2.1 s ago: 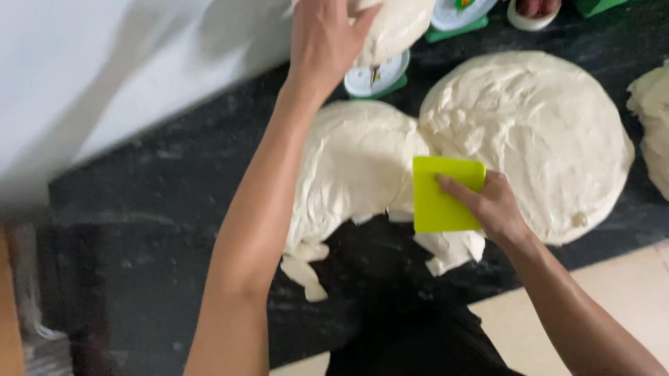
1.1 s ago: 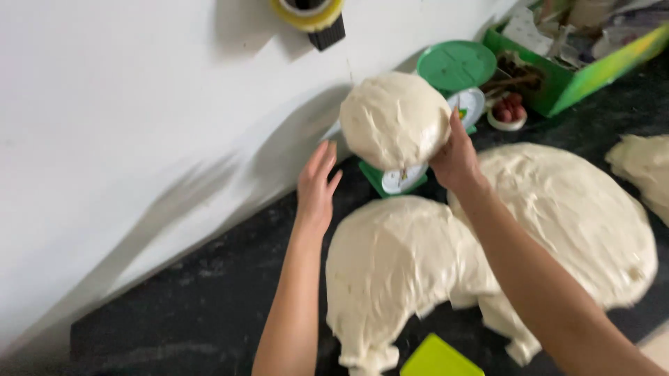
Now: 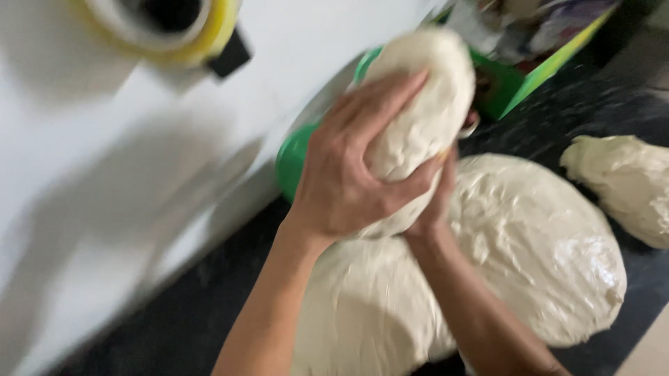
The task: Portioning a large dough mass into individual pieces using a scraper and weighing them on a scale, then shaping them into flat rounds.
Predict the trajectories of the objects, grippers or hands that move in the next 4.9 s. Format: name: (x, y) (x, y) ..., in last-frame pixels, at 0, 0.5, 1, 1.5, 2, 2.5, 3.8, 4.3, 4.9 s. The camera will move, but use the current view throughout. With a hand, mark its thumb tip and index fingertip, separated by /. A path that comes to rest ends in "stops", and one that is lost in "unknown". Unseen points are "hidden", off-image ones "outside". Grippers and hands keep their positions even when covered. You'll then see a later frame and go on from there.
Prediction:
round dough portion: (410, 125) outside outside outside outside outside outside outside outside
left hand: (433, 167)/(409, 72) outside outside outside outside outside outside outside outside
right hand: (454, 141)/(418, 108) outside outside outside outside outside outside outside outside

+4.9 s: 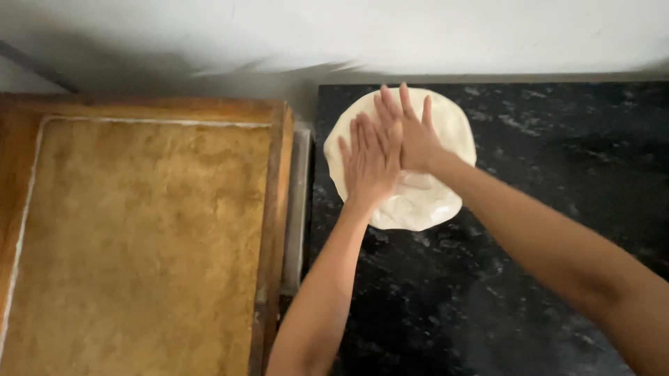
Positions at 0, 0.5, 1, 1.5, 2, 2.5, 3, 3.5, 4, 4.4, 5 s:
lime green dough scraper: outside outside outside outside outside outside outside outside outside outside (624, 318)
round dough portion: (400, 159) (409, 170) (404, 193) (420, 195) (432, 182) (423, 181) (411, 198) (424, 194) (420, 169) (438, 157) (438, 157)
left hand: (399, 133)/(364, 116) (376, 172)/(357, 142) (425, 221)/(409, 185) (482, 247)/(470, 212) (426, 207)/(396, 177) (396, 154)/(376, 130) (424, 151)/(416, 115) (403, 148)/(394, 121) (410, 205)/(412, 175) outside/(662, 338) outside
right hand: (391, 152)/(383, 97) (373, 160)/(382, 127) (417, 185)/(429, 147) (459, 170)/(464, 137) (439, 216)/(449, 179) (396, 160)/(399, 125) (412, 175)/(419, 130) (401, 138)/(413, 102) (532, 203)/(554, 163) outside outside

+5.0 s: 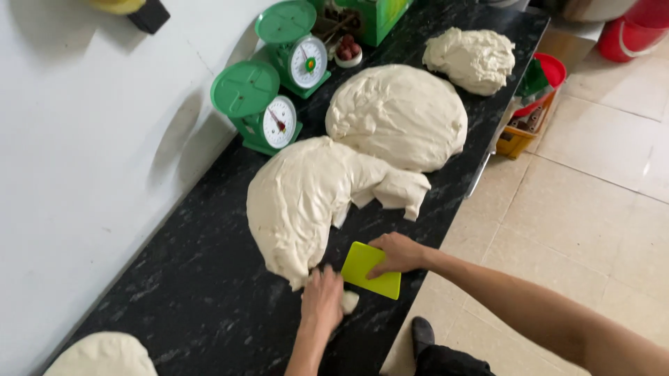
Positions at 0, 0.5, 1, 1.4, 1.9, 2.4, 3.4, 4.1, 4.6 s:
lime green dough scraper: (372, 270) (452, 168) (485, 126) (455, 94) (318, 137) (257, 159) (285, 179) (279, 231) (323, 210)
round dough portion: hidden hidden hidden hidden hidden hidden (273, 259) (288, 260) (280, 258)
elongated dough scrap: (344, 300) (397, 144) (409, 25) (390, 48) (390, 48) (390, 48) hidden hidden hidden
left hand: (332, 299)/(336, 286) (408, 136)/(394, 124) outside (382, 46)/(375, 52) (229, 190)/(225, 190) (239, 186)/(238, 180) (259, 226)/(259, 225) (256, 256)/(248, 255) (268, 225)/(276, 225)
right hand: (371, 280)/(375, 256) (460, 152)/(462, 152) (500, 86)/(498, 96) (467, 57)/(457, 65) (304, 131)/(299, 117) (233, 166)/(232, 156) (259, 188)/(266, 171) (271, 236)/(276, 229) (298, 209)/(308, 202)

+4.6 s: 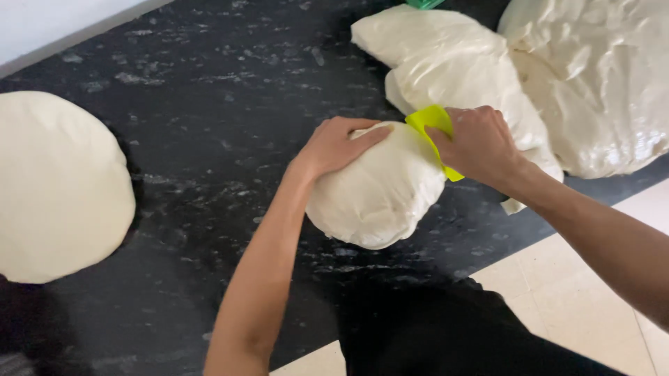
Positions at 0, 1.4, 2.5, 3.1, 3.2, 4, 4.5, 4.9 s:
lime green dough scraper: (435, 138) (329, 127) (506, 74) stops
round dough portion: (376, 186) (317, 231) (305, 231) (316, 240) (335, 228) outside outside outside
left hand: (387, 131)/(384, 128) (291, 193)/(273, 167) (255, 150)/(236, 115) (277, 247)/(266, 215) (294, 237)/(282, 205) outside outside outside
right hand: (429, 130)/(441, 126) (331, 133)/(346, 134) (545, 82)/(609, 61) (348, 220)/(346, 171) (372, 201)/(362, 152) outside outside outside

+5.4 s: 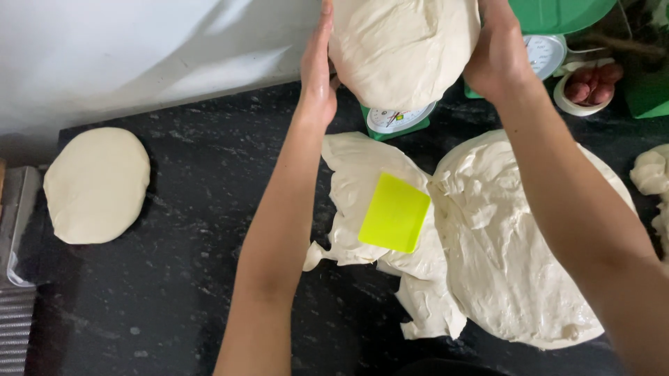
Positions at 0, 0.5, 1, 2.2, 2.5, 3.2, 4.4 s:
lime green dough scraper: (395, 213) (395, 213) (395, 213) (292, 261) (264, 271) (291, 283) (326, 340)
round dough portion: (403, 44) (417, 28) (236, 222) (234, 307) (228, 307) (218, 306) (220, 310)
left hand: (328, 20)/(325, 19) (391, 2)/outside (197, 244)/(189, 217) (256, 277)/(265, 258) (249, 276)/(260, 262) (251, 284)/(256, 262) (187, 285)/(195, 266)
right hand: outside outside (253, 187)/(259, 165) (280, 262)/(300, 247) (256, 276)/(276, 268) (287, 271)/(308, 276) (255, 320)/(287, 298)

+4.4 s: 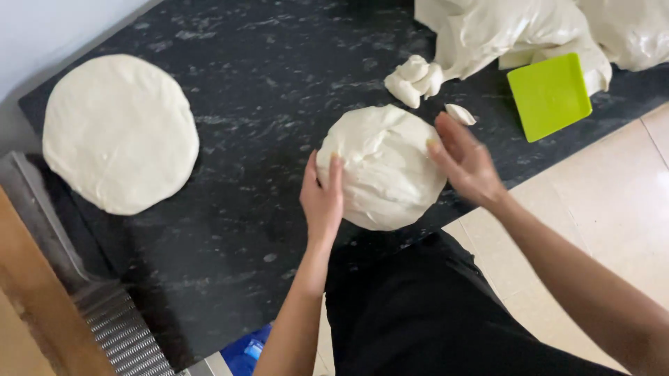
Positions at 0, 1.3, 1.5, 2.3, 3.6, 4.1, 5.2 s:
round dough portion: (380, 167) (293, 240) (199, 314) (187, 364) (175, 309) (190, 314) (177, 295)
left hand: (336, 158)/(316, 150) (234, 264)/(242, 233) (125, 355)/(151, 308) (160, 360)/(131, 331) (142, 365)/(118, 353) (185, 278)/(146, 252) (210, 272)/(163, 247)
right hand: (437, 144)/(445, 116) (316, 211)/(307, 190) (201, 287)/(209, 251) (173, 348)/(158, 307) (118, 334)/(93, 310) (171, 278)/(126, 261) (218, 278)/(180, 240)

